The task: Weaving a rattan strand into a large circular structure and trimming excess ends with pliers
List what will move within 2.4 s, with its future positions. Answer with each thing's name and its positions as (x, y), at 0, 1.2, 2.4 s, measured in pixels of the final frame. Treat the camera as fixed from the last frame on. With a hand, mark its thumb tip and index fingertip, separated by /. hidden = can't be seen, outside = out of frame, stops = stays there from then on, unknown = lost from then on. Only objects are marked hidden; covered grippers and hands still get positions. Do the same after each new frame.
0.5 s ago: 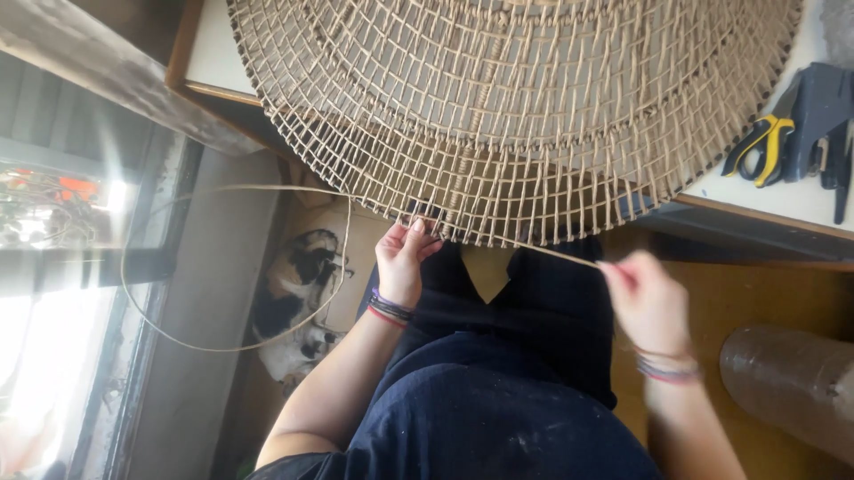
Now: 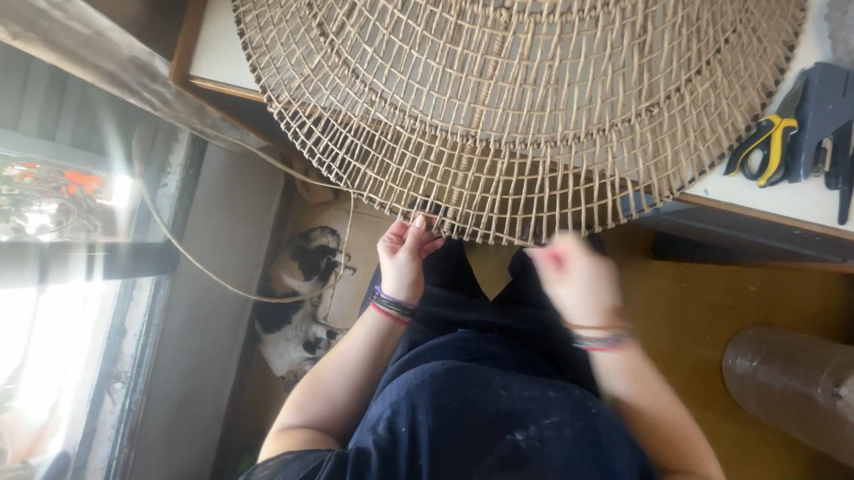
long thin rattan strand: (200, 269) (399, 114) (387, 133)
left hand: (419, 219)/(422, 220) (415, 218)/(418, 216) (442, 250)/(416, 241)
right hand: (529, 252)/(551, 259) (542, 255)/(548, 249) (489, 242)/(526, 261)

